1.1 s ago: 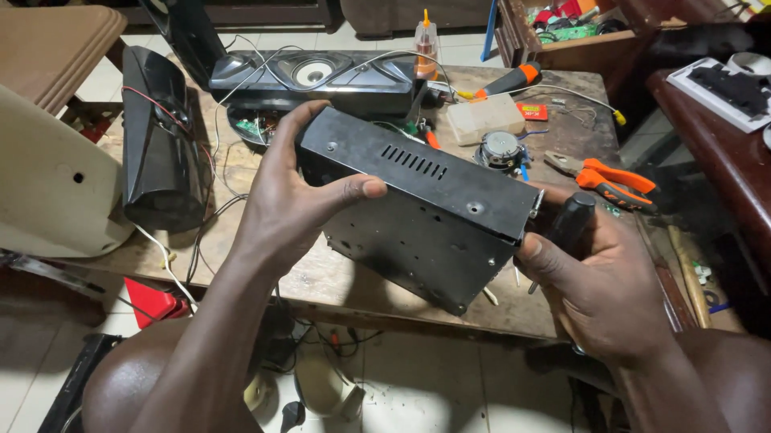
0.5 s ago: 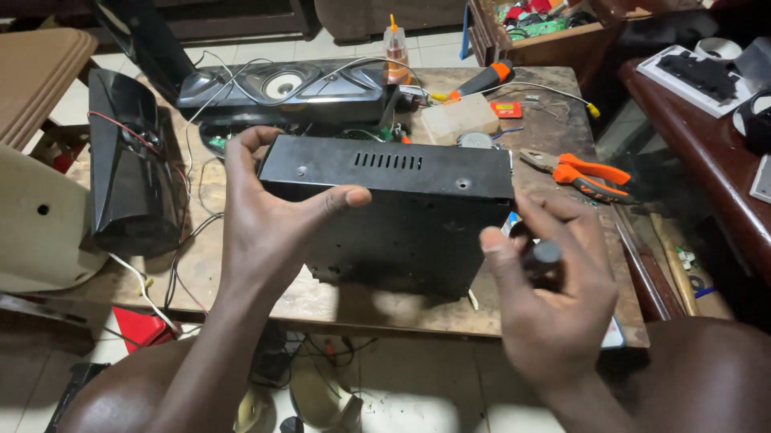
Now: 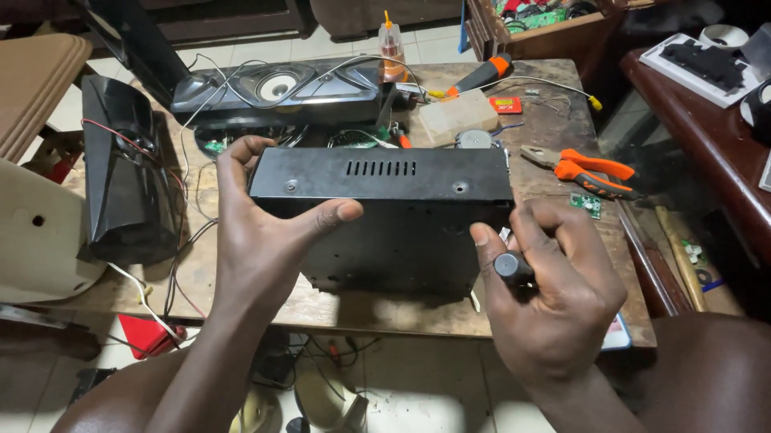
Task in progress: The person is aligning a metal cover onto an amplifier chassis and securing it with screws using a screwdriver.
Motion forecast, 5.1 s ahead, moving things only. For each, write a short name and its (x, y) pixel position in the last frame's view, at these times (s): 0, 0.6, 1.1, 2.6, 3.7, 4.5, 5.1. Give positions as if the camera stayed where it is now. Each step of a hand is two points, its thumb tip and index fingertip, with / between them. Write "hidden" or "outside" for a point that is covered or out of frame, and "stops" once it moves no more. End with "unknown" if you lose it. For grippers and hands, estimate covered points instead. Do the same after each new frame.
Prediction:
black metal amplifier chassis with vented cover: (383, 214) (380, 223) (396, 236) (398, 250) (401, 253) (394, 262) (290, 253)
black-handled screwdriver: (513, 272) (530, 239) (616, 201) (518, 201) (503, 190) (511, 193) (503, 194)
left hand: (356, 213)/(273, 145) (343, 241)/(281, 179) (462, 203)/(445, 122) (445, 161)/(420, 86) (442, 165)/(445, 105) (440, 164)/(439, 107) (452, 179)/(461, 114)
right hand: (483, 235)/(506, 214) (489, 224)/(493, 174) (597, 199)/(560, 196) (504, 216)/(520, 188) (501, 221)/(502, 196) (513, 220)/(519, 190) (488, 180)/(469, 186)

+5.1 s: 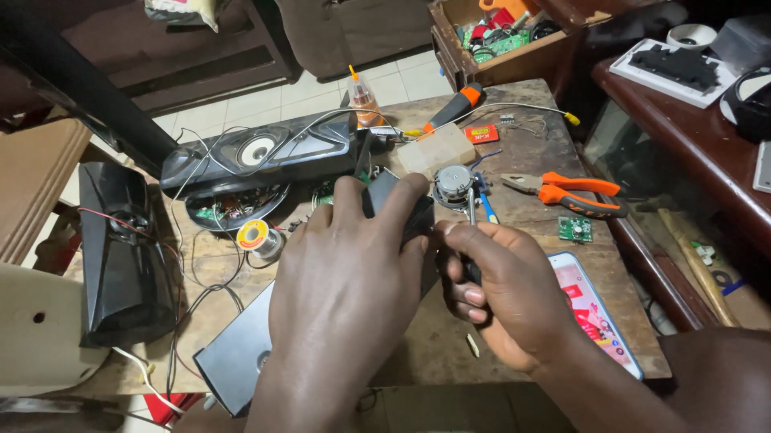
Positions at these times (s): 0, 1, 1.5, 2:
black-handled screwdriver: (471, 247) (481, 238) stops
left hand: (412, 244)/(412, 179) (416, 264)/(423, 180) stops
right hand: (454, 234)/(437, 240) (451, 247)/(453, 251) stops

